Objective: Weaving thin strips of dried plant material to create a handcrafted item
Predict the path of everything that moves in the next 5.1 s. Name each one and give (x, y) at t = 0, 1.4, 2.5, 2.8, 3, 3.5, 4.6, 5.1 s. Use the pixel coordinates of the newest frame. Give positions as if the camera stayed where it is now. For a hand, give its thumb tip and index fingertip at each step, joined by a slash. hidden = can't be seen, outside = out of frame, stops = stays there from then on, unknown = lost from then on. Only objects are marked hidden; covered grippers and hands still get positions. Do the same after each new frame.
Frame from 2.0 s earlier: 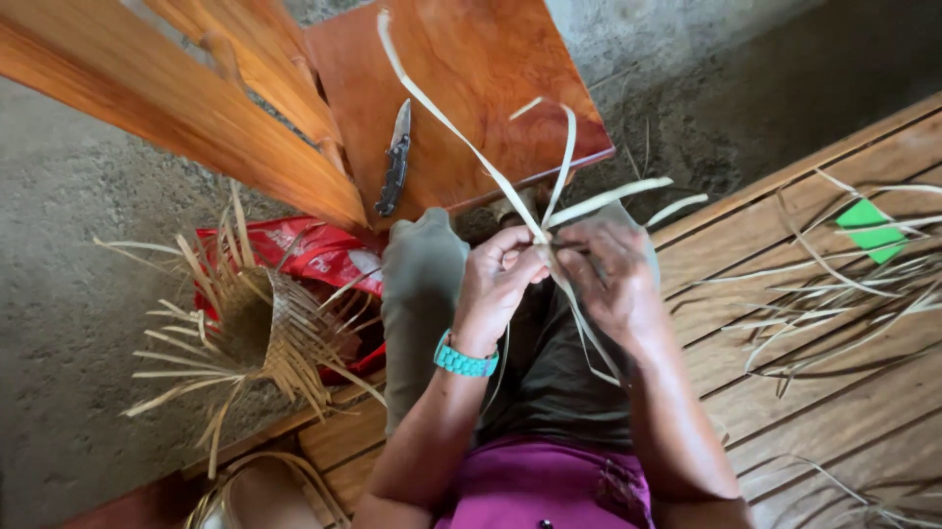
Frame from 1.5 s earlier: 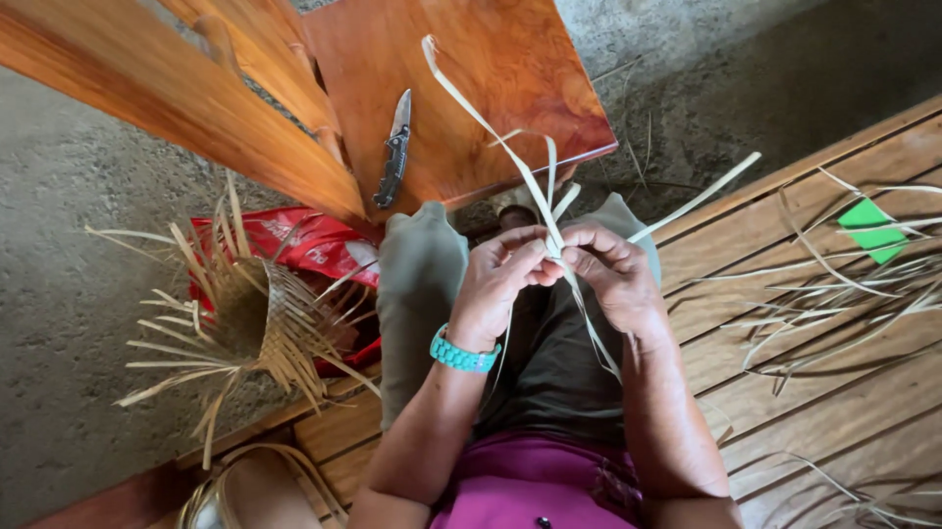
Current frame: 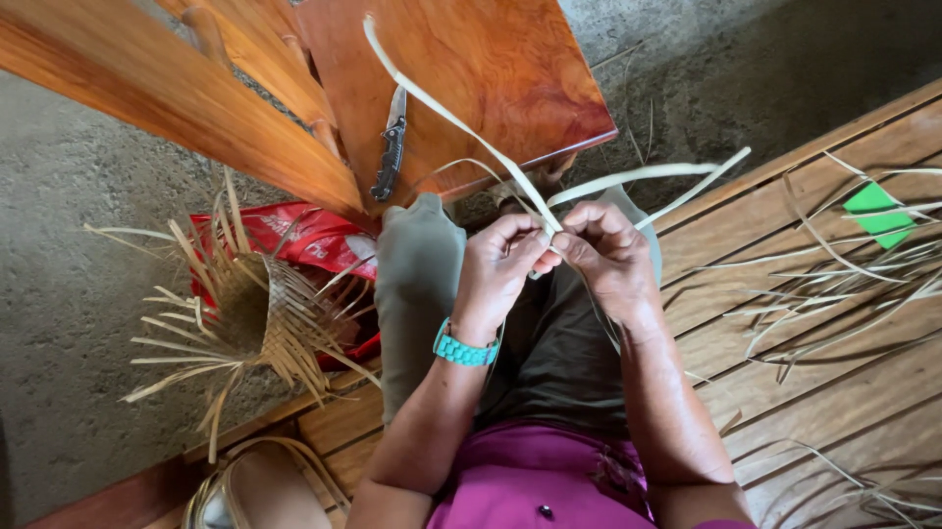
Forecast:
interwoven bunch of pale plant strips: (552, 229) (555, 233) (561, 235) (559, 238) (556, 237) (557, 234) (544, 255) (537, 260)
left hand: (548, 238)/(550, 228) (555, 244)/(553, 233) (552, 234)/(556, 227) (555, 235)/(557, 226) (548, 237)/(555, 226) (548, 241)/(547, 228) (540, 240)/(538, 233) (532, 245)/(533, 240)
right hand: (552, 241)/(559, 225) (553, 238)/(556, 235) (565, 228)/(561, 230) (571, 232)/(569, 226) (567, 238)/(564, 226) (552, 244)/(554, 232) (563, 277)/(561, 236) (563, 297)/(556, 294)

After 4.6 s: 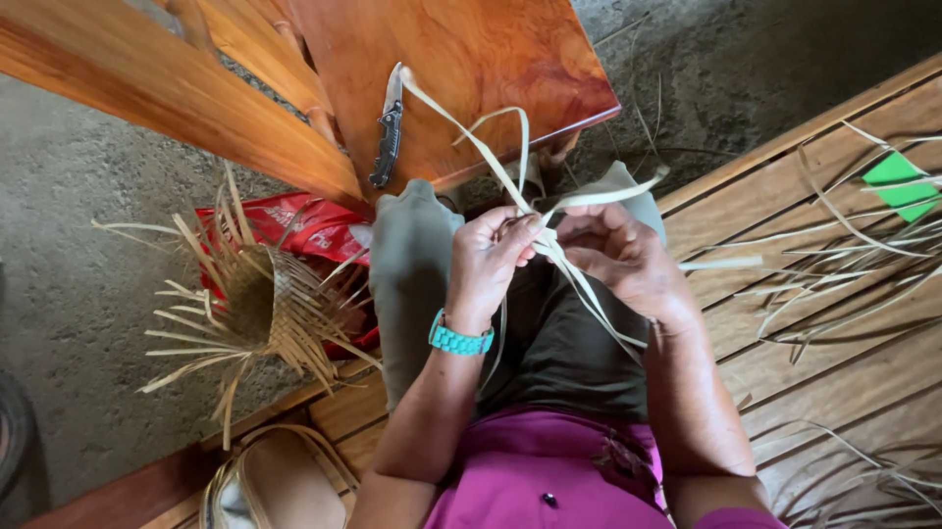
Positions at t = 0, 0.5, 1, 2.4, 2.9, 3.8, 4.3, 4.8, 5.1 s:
interwoven bunch of pale plant strips: (543, 237) (536, 243) (524, 250) (502, 286) (510, 275) (527, 286) stops
left hand: (539, 221)/(537, 215) (531, 226)/(532, 222) (522, 238)/(520, 231) (500, 277)/(498, 284) (510, 261)/(507, 258) (500, 304)/(509, 285) (513, 300)/(507, 287) (528, 302)/(526, 287) (532, 310)/(526, 277)
right hand: (563, 259)/(560, 217) (564, 279)/(556, 276) (536, 271)/(524, 258) (508, 299)/(499, 289) (500, 296)/(502, 281) (525, 305)/(519, 296) (513, 303)/(510, 312) (546, 303)/(539, 304) (539, 303)/(533, 301)

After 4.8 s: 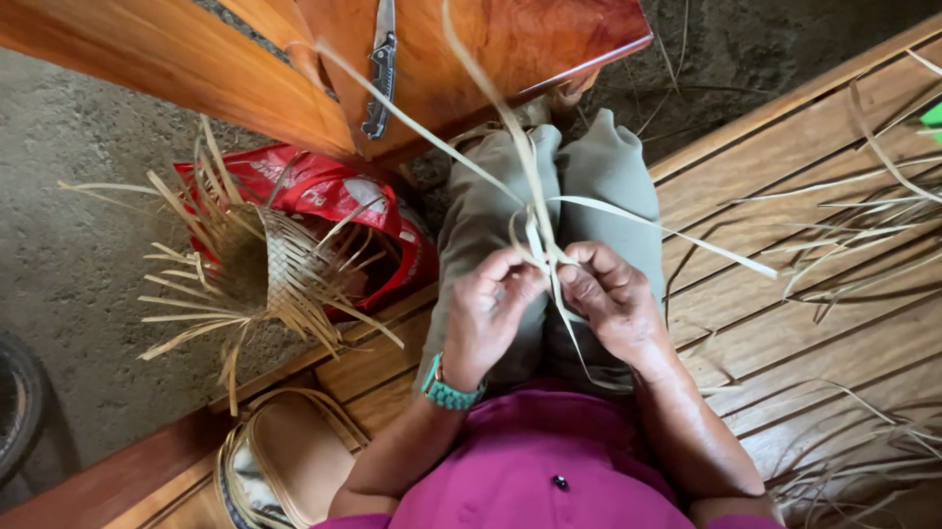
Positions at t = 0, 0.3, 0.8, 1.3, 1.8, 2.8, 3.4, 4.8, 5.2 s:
interwoven bunch of pale plant strips: (546, 256) (544, 259) (551, 267) (547, 275) (482, 250) (537, 271) (550, 265) (547, 265) (512, 263)
left hand: (547, 273)/(544, 255) (551, 282)/(545, 245) (548, 281)/(544, 264) (548, 282)/(545, 269) (476, 248)/(481, 238) (535, 279)/(530, 265) (546, 277)/(536, 267) (546, 279)/(545, 276) (510, 262)/(507, 256)
right hand: (565, 272)/(557, 273) (559, 273)/(552, 270) (573, 278)/(570, 286) (564, 285)/(563, 297) (656, 319)/(635, 293) (609, 297)/(603, 286) (549, 286)/(546, 282) (550, 270)/(549, 281) (634, 308)/(620, 300)

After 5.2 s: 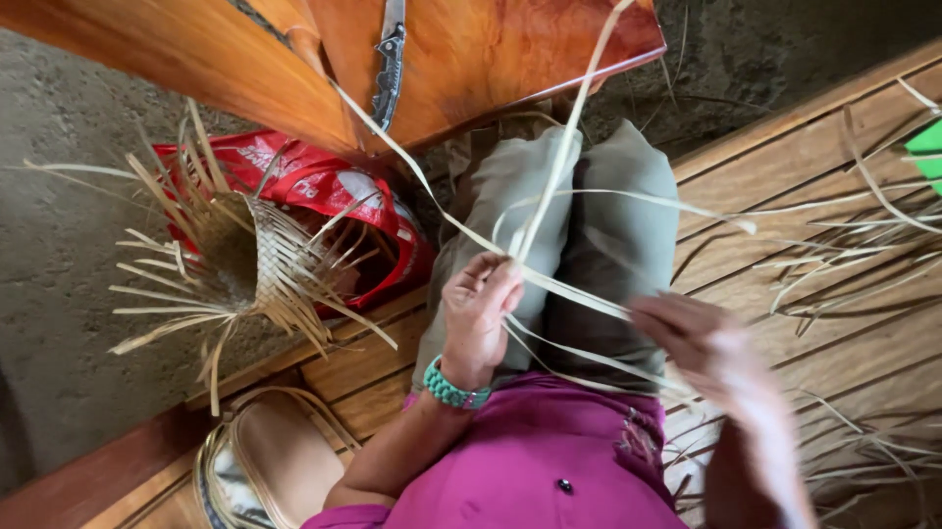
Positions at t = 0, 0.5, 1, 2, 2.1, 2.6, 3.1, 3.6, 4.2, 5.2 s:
interwoven bunch of pale plant strips: (518, 267) (580, 285) (585, 291) (557, 271) (549, 282) (547, 297) (548, 294) (543, 296) (543, 292) (543, 287)
left hand: (516, 266)/(513, 260) (578, 293)/(570, 295) (576, 303)/(569, 293) (369, 429)/(324, 336) (449, 385)/(437, 319) (544, 307)/(540, 288) (548, 298)/(546, 288) (533, 290)/(538, 286) (535, 293)/(535, 284) (539, 298)/(537, 282)
right hand: (640, 319)/(626, 310) (655, 342)/(654, 297) (585, 309)/(585, 305) (561, 274)/(575, 313) (548, 288)/(567, 324) (556, 310)/(552, 327) (549, 308)/(544, 304) (545, 307)/(537, 303) (544, 303)/(537, 306) (541, 298)/(539, 274)

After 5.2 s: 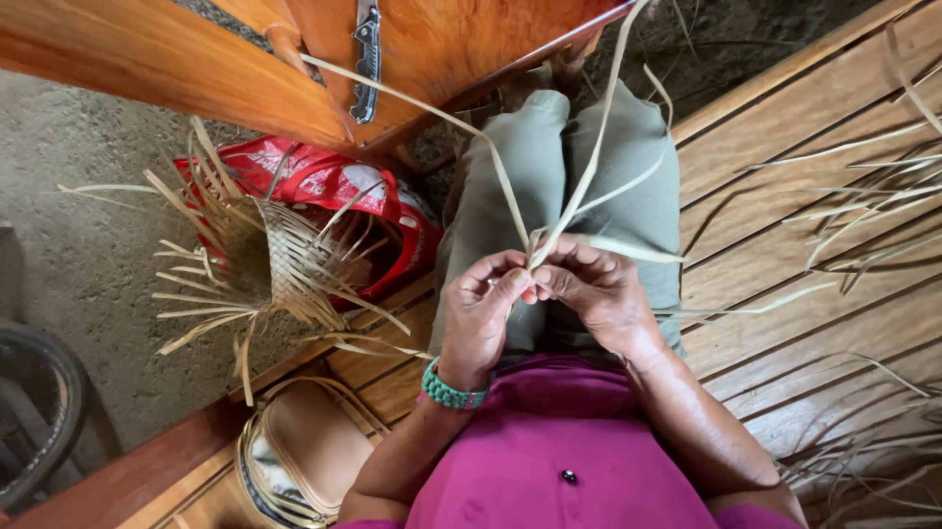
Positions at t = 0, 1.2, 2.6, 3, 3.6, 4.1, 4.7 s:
right hand: (529, 273)/(526, 250) (531, 275)/(533, 264) (534, 290)/(540, 290) (534, 285)/(540, 282) (539, 291)/(541, 284) (533, 286)/(537, 283) (546, 258)/(552, 261)

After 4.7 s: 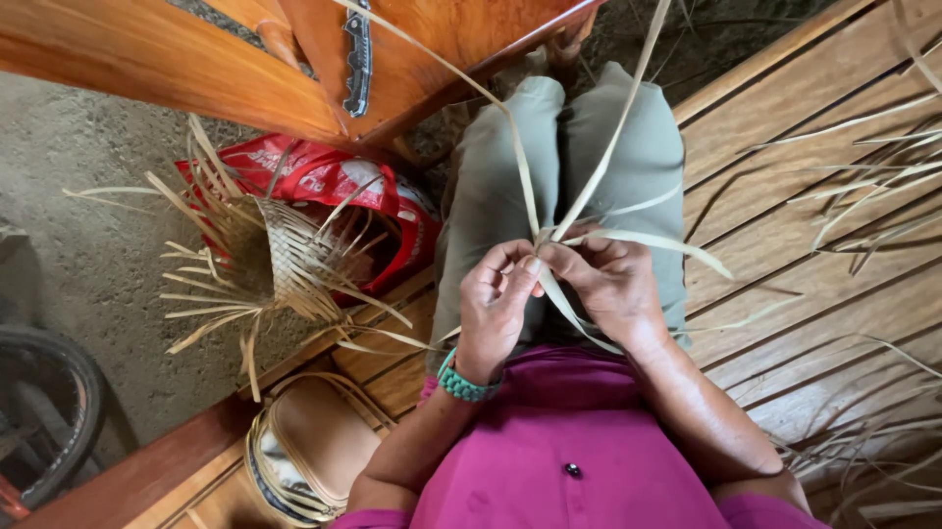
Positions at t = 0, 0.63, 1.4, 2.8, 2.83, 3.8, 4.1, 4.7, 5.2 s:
interwoven bunch of pale plant strips: (542, 247) (548, 252) (559, 258) (564, 265) (564, 265) (568, 267) (566, 266) (560, 270) (559, 270)
left hand: (536, 263)/(538, 251) (547, 280)/(538, 258) (551, 280)/(548, 265) (544, 283)/(545, 256) (546, 284)/(546, 257) (542, 280)/(551, 276) (544, 279)/(552, 280) (550, 288)/(552, 282) (551, 291)/(551, 285)
right hand: (542, 245)/(547, 248) (556, 248)/(556, 247) (566, 249)/(566, 249) (569, 258)/(582, 261) (570, 258)/(582, 262) (577, 262)/(583, 265) (573, 261)/(581, 265) (591, 249)/(579, 285) (586, 248)/(574, 281)

